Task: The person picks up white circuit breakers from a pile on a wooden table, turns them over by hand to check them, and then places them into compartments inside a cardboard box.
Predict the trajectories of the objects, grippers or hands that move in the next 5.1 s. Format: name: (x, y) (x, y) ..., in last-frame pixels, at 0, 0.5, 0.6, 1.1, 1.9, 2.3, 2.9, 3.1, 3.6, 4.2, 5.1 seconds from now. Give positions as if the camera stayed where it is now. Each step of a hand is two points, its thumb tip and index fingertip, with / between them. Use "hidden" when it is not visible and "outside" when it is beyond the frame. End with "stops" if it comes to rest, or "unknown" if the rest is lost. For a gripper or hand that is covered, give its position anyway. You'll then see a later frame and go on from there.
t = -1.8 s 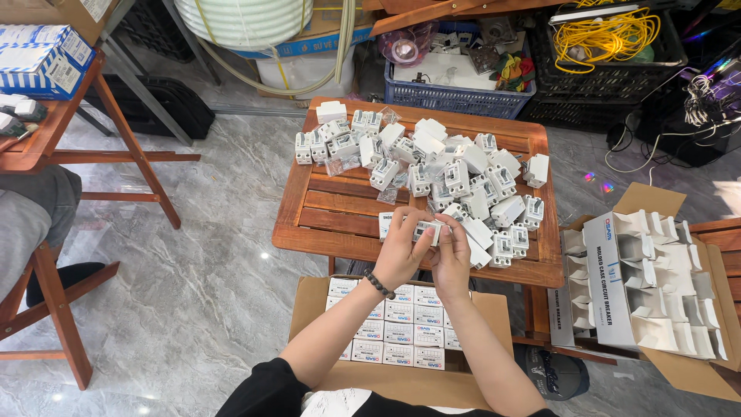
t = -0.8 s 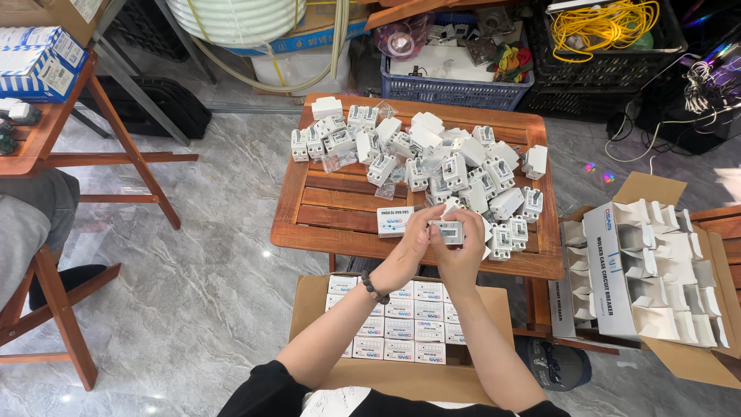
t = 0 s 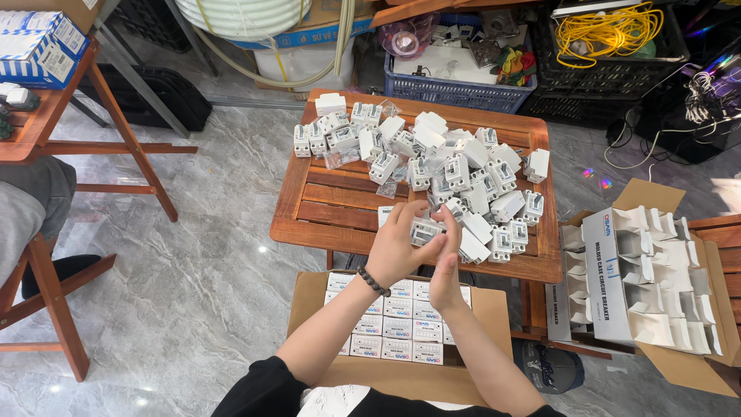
white circuit breaker: (426, 233) (431, 233) (440, 236) (441, 236) (447, 238) (441, 238) (433, 239) (435, 236) (437, 232) (443, 229) (435, 221)
left hand: (444, 238)/(427, 205) (416, 221)/(432, 201) (412, 223)/(436, 200) (430, 235)/(447, 205) (445, 253)/(439, 214) (439, 253)/(431, 214) (440, 251)/(441, 221) (437, 249)/(437, 217) (433, 245)/(422, 200) (434, 245)/(427, 213) (426, 235)/(408, 194)
right hand: (458, 257)/(443, 208) (431, 239)/(432, 222) (415, 236)/(439, 221) (444, 230)/(437, 220) (465, 233)/(466, 211) (463, 233)/(459, 219) (458, 231)/(449, 221) (463, 230)/(453, 219) (461, 231)/(453, 214) (468, 230)/(453, 214) (461, 228)/(458, 220)

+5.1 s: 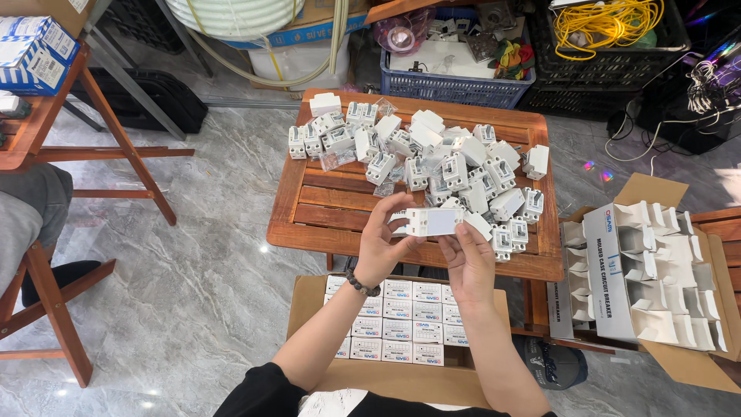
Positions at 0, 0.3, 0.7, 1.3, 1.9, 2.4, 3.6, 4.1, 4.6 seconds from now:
white circuit breaker: (434, 221) (431, 228) (433, 224) (436, 224) (440, 227) (436, 228) (409, 207) (417, 216) (408, 215)
small white breaker box: (391, 220) (391, 220) (391, 220) (391, 220) (391, 220) (391, 220) (396, 233) (400, 244) (395, 248)
left hand: (425, 236)/(406, 195) (429, 240)/(418, 204) (427, 240)/(422, 209) (427, 239)/(423, 210) (426, 243)/(415, 203) (427, 245)/(421, 213) (406, 226)/(392, 199) (407, 224)/(406, 203) (403, 226)/(397, 206)
right hand: (461, 228)/(458, 220) (459, 226)/(450, 221) (452, 227)/(434, 232) (462, 231)/(456, 214) (468, 228)/(460, 222) (470, 220)/(449, 222) (403, 236)/(412, 231) (406, 240)/(412, 237) (404, 242)/(402, 233)

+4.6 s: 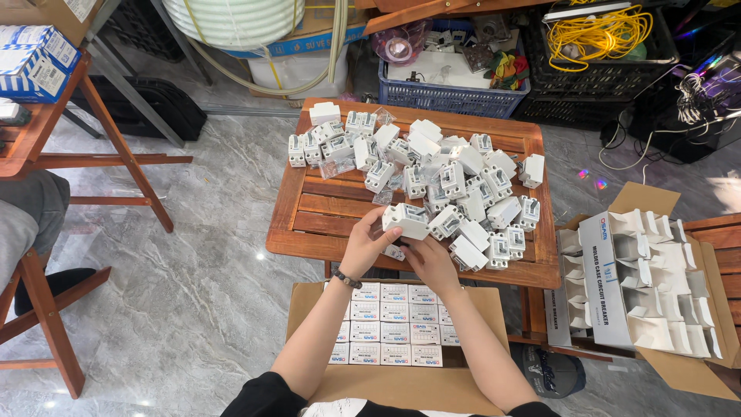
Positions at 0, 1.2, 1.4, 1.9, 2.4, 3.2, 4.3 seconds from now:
white circuit breaker: (406, 220) (396, 235) (393, 237) (394, 240) (398, 242) hidden hidden
left hand: (402, 230)/(396, 211) (392, 245)/(394, 230) (389, 245)/(390, 234) (371, 226)/(379, 218) (391, 235)/(391, 222) (393, 237)/(407, 224) (397, 241)/(406, 234)
right hand: (403, 247)/(400, 238) (404, 247)/(412, 225) (403, 246)/(408, 239) (418, 238)/(415, 228) (411, 248)/(408, 229) (410, 236)/(410, 223) (408, 243)/(409, 231)

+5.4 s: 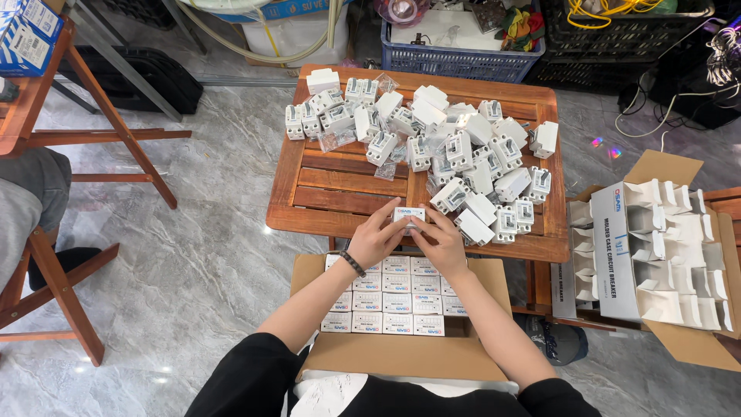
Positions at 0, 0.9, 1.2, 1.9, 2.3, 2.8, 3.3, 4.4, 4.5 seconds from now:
small white breaker box: (409, 220) (470, 314) (462, 310) (462, 327) (458, 325) (458, 326) (455, 340) (429, 240) (432, 240)
OSAMI carton of packed breaker boxes: (396, 300) (396, 300) (396, 300) (396, 300) (396, 300) (397, 302) (391, 314) (366, 212) (370, 210)
left hand: (401, 229)/(409, 218) (464, 310)/(466, 290) (461, 312)/(470, 286) (453, 337)/(450, 331) (391, 267)/(393, 263) (304, 268)/(289, 244) (300, 297)/(288, 317) (274, 193)/(278, 198) (279, 188)/(283, 195)
right hand: (412, 228)/(411, 215) (471, 314)/(470, 284) (466, 325)/(467, 294) (471, 340)/(475, 332) (487, 369)/(510, 329) (473, 328)/(475, 308) (479, 325)/(472, 334) (452, 233)/(441, 224) (455, 233)/(443, 223)

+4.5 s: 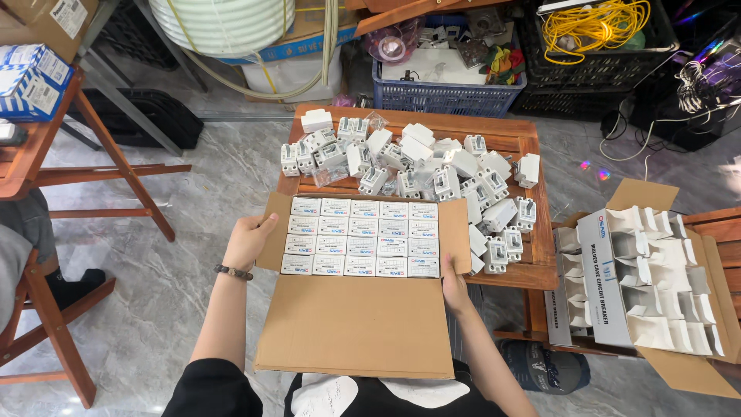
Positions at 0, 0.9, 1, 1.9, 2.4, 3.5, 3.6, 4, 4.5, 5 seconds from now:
left hand: (275, 220)/(280, 227) (287, 243)/(301, 229) (281, 246)/(299, 234) (285, 221)/(284, 198) (299, 185)/(305, 179) (322, 189)/(319, 193) (322, 189)/(319, 192) (322, 191)/(322, 193) (299, 196)/(294, 188) (293, 231)/(301, 225)
right hand: (445, 260)/(434, 250) (435, 256)/(421, 242) (440, 255)/(419, 247) (432, 229)/(439, 212) (431, 195)/(432, 186) (415, 197)/(422, 199) (415, 196)/(423, 198) (415, 198)/(418, 200) (434, 206)/(443, 198) (435, 256)/(437, 257)

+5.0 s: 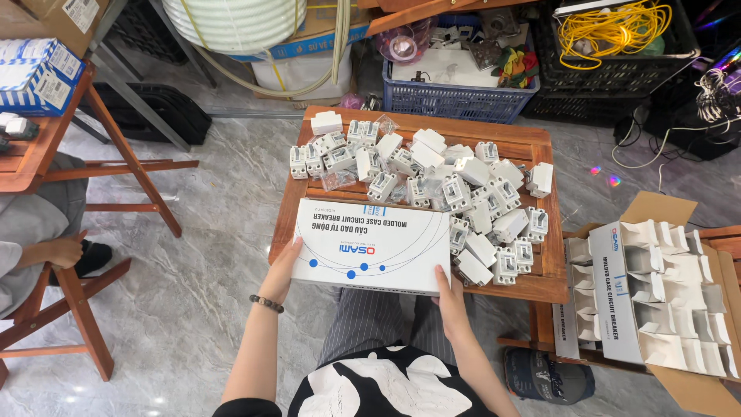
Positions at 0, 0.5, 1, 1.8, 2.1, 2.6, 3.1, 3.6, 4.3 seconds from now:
OSAMI carton of packed breaker boxes: (372, 246) (364, 273) (364, 275) (523, 83) (512, 92) (502, 104) (504, 109) (511, 98) (511, 98)
left hand: (299, 239)/(308, 231) (290, 268)/(301, 256) (293, 278)/(305, 274) (461, 75)/(445, 57) (473, 83)/(451, 73) (462, 95)/(443, 90) (449, 116)/(442, 115) (394, 147)/(398, 135) (336, 189)/(346, 181)
right hand: (442, 268)/(444, 268) (433, 293)/(437, 293) (439, 284)/(432, 298) (592, 97)/(583, 113) (571, 97)/(572, 113) (558, 104)/(560, 119) (553, 104)/(567, 128) (692, 238)/(719, 231) (699, 351)/(673, 370)

